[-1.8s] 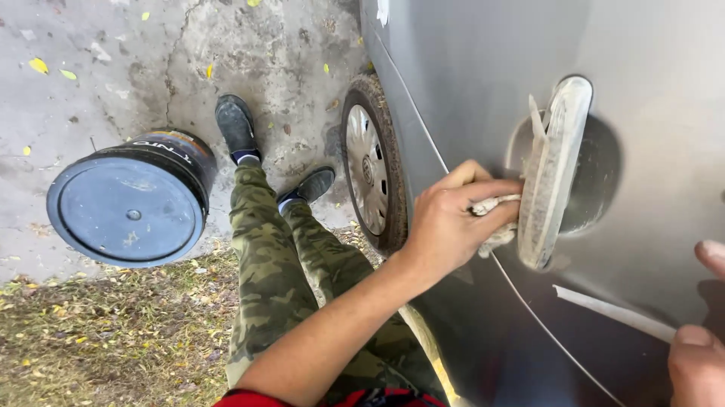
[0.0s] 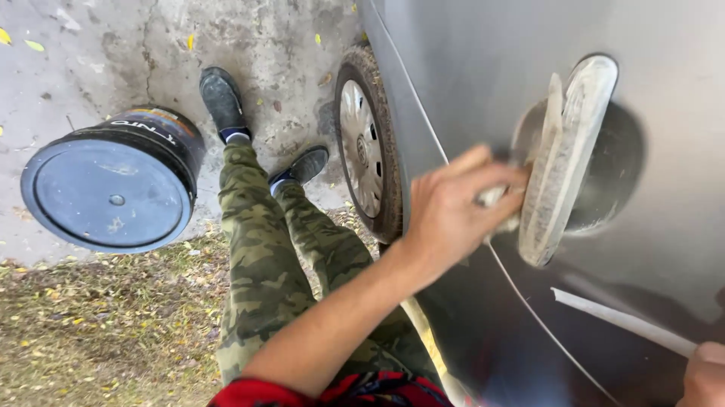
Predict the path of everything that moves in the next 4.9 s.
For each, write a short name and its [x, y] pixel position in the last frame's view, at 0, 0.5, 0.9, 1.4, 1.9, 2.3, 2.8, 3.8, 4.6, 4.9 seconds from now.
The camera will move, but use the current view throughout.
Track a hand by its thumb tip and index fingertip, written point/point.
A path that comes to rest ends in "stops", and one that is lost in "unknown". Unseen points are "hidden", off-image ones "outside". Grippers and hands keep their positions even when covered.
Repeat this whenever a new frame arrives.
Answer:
white cotton rag: [496, 207] [550, 170] [538, 180] [499, 157] [520, 198] [493, 178] [530, 291] outside [675, 205] [680, 211]
left hand: [523, 189]/[522, 182] [573, 151]/[579, 144] [561, 165]/[563, 157] [519, 149]/[515, 148] [525, 193]/[520, 194] [495, 175]/[475, 170] [538, 260]/[531, 236] outside/[653, 129] outside/[664, 169] outside/[666, 176]

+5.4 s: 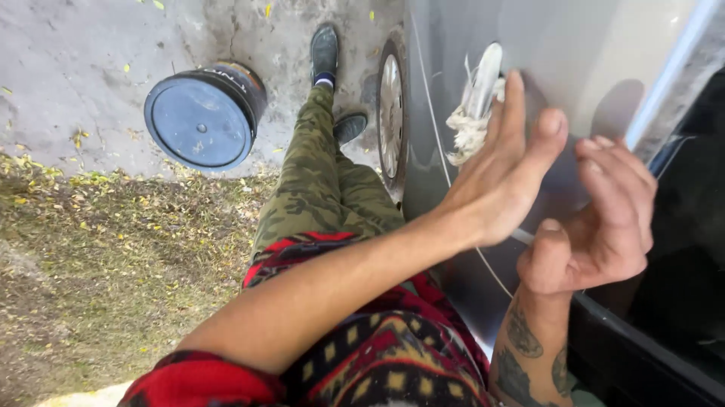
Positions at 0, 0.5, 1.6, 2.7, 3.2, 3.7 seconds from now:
white cotton rag: [471, 129] [479, 115] [475, 139] [470, 153] [467, 141] [470, 147]
left hand: [548, 124]/[514, 75] [572, 100]/[486, 45] [593, 178]/[526, 84] [571, 221]/[509, 123] [559, 196]/[501, 111] [562, 150]/[504, 74]
right hand: [542, 223]/[582, 161] [560, 232]/[596, 194] [584, 238]/[663, 211] [620, 278]/outside [617, 262]/outside [608, 263]/outside

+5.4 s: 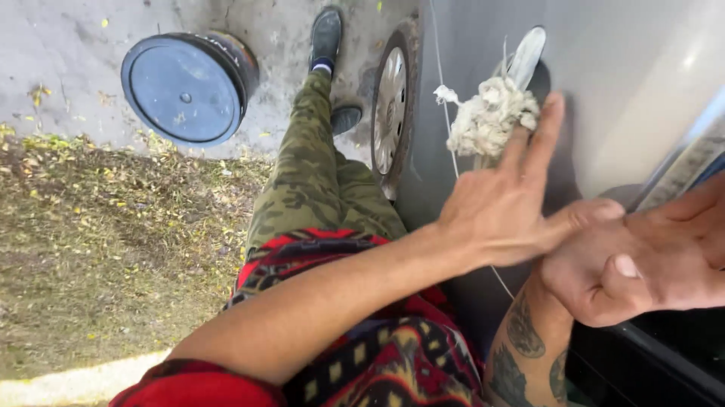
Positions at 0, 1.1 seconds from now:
left hand: [601, 208]/[551, 87] [567, 243]/[552, 117]
right hand: [613, 260]/[717, 233] [615, 263]/[657, 262]

